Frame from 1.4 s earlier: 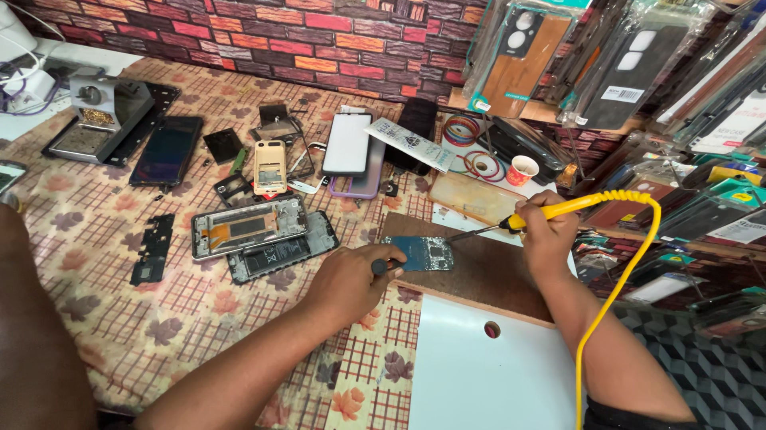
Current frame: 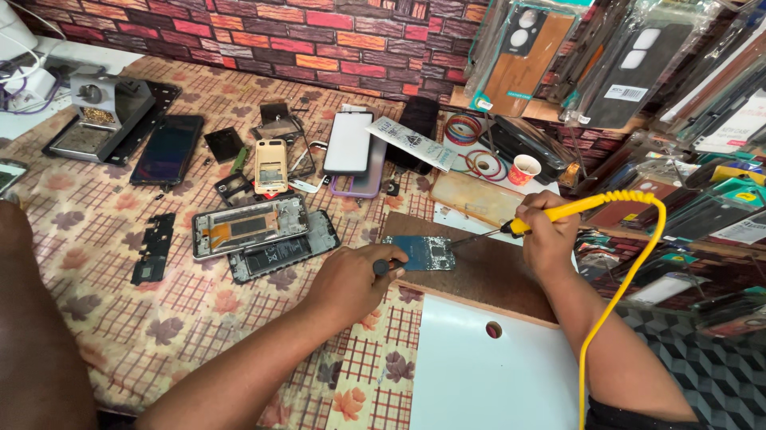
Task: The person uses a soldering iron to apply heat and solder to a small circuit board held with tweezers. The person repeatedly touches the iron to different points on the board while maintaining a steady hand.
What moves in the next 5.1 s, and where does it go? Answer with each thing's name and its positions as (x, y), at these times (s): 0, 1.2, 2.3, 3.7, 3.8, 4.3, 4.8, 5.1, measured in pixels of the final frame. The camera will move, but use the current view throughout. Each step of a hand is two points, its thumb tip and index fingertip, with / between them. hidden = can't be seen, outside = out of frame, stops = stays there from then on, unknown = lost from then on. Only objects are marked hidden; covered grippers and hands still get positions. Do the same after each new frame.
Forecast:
yellow soldering iron: (542, 219) (539, 213) (537, 212) (541, 214) (544, 213) (540, 218) (536, 220) (530, 239)
right hand: (523, 213)/(527, 220) (529, 203)/(525, 208) (527, 203)/(525, 209) (533, 203)/(532, 209) (536, 204)/(535, 209) (524, 209)/(523, 216) (521, 212)/(520, 218) (505, 228)/(513, 240)

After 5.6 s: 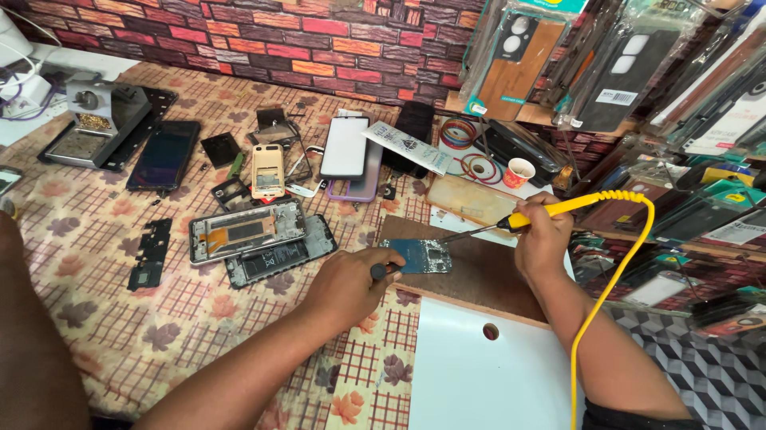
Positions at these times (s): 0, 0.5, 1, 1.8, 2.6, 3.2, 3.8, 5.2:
yellow soldering iron: (536, 215) (527, 219) (524, 220) (531, 223) (531, 223) (526, 228) (522, 226) (532, 217)
small black-capped screwdriver: (383, 271) (384, 271) (385, 271) (382, 267) (382, 266) (373, 251) stops
left hand: (398, 277)/(399, 263) (399, 279)/(399, 264) (398, 278)/(400, 263) (394, 271)/(397, 258) (388, 268)/(393, 254) (387, 254)/(387, 241) (388, 255)/(390, 242) (398, 256)/(401, 240)
right hand: (526, 205)/(524, 211) (513, 212)/(512, 218) (510, 211)/(510, 218) (516, 215)/(518, 222) (514, 217)/(516, 224) (509, 226)/(508, 229) (506, 221)/(505, 226) (514, 206)/(514, 213)

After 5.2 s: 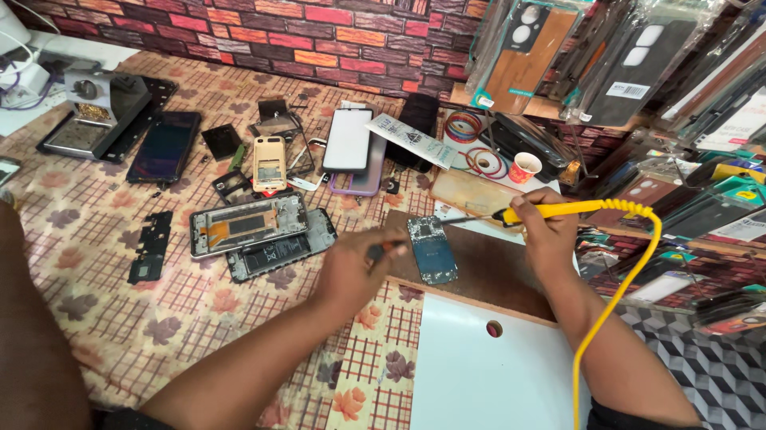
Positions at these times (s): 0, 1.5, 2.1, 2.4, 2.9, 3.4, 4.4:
yellow soldering iron: (536, 213) (532, 234) (529, 222) (518, 235) (527, 224) (516, 221) (513, 223)
small blue circuit board: (432, 250) (445, 246) (448, 244) (443, 250) stops
small black-capped screwdriver: (379, 250) (385, 245) (383, 247) (388, 254) (394, 264) (389, 264) (387, 248)
left hand: (399, 252)/(402, 235) (391, 249)/(405, 231) (395, 250)/(398, 236) (402, 261)/(402, 249) (408, 270)/(412, 259) (406, 272)/(408, 259) (400, 262)/(383, 228)
right hand: (517, 201)/(517, 208) (511, 229)/(515, 235) (502, 212)/(508, 220) (493, 226)/(498, 232) (509, 215)/(509, 219) (499, 213)/(500, 217) (498, 215)/(498, 220)

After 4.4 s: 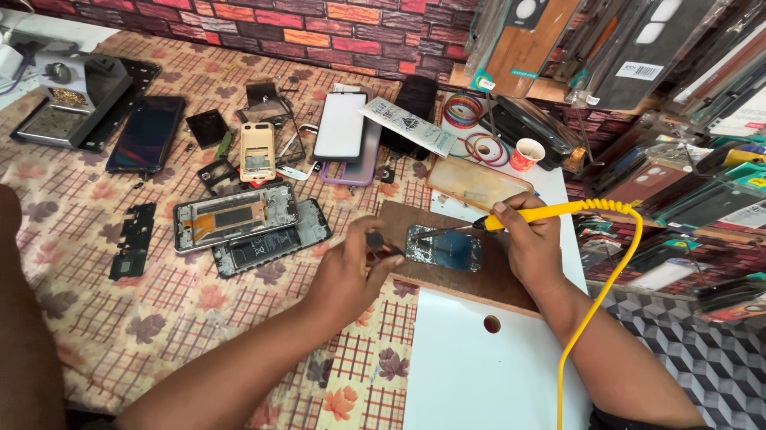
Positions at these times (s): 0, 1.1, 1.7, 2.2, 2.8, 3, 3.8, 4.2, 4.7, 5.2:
left hand: (396, 260)/(378, 223) (394, 251)/(376, 231) (398, 253)/(386, 238) (400, 254)/(386, 233) (394, 253)/(395, 242) (395, 251)/(396, 240) (392, 244)/(360, 241) (395, 246)/(370, 239) stops

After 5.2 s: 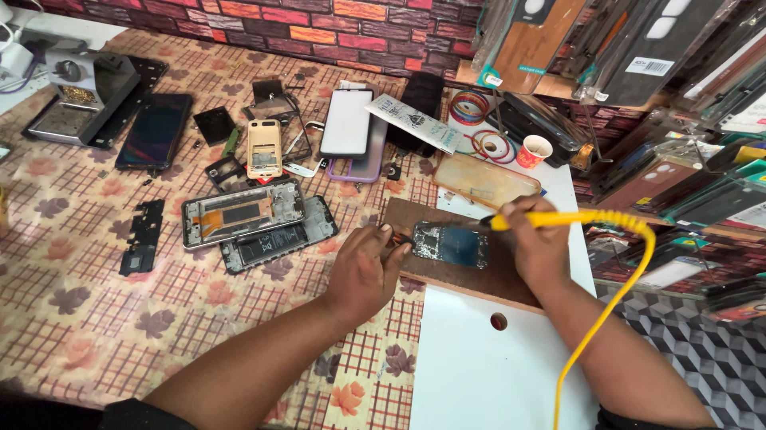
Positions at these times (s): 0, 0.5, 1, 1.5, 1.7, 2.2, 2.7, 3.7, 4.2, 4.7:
yellow soldering iron: (525, 220) (530, 211) (526, 215) (527, 218) (526, 223) (502, 272) (531, 216) (516, 245) (527, 216) (522, 233)
right hand: (508, 211)/(511, 214) (517, 201)/(517, 207) (510, 205)/(511, 212) (510, 208)/(512, 213) (509, 211)/(511, 217) (475, 253)/(487, 258) (516, 206)/(520, 213) (494, 232)/(505, 239) (513, 205)/(515, 212) (503, 219)/(508, 227)

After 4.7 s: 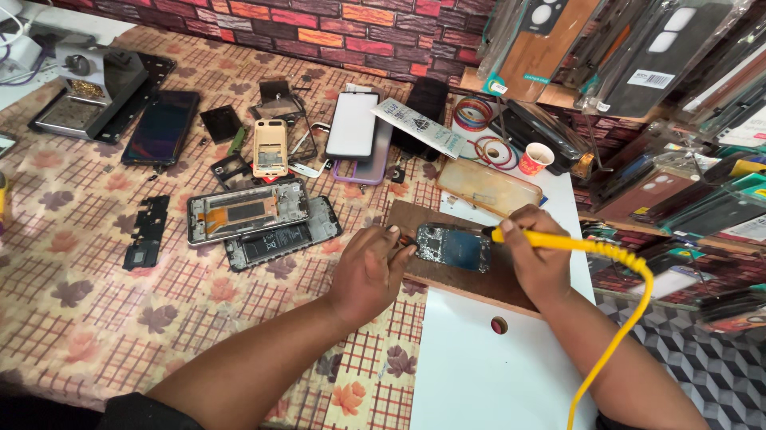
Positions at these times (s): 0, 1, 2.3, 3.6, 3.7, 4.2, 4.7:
yellow soldering iron: (525, 239) (538, 222) (540, 223) (543, 222) (543, 222) (531, 253) (550, 221)
right hand: (507, 225)/(512, 233) (525, 212)/(524, 218) (524, 211)/(526, 221) (531, 212)/(530, 219) (532, 214)/(530, 220) (510, 235)/(519, 248) (541, 213)/(538, 218)

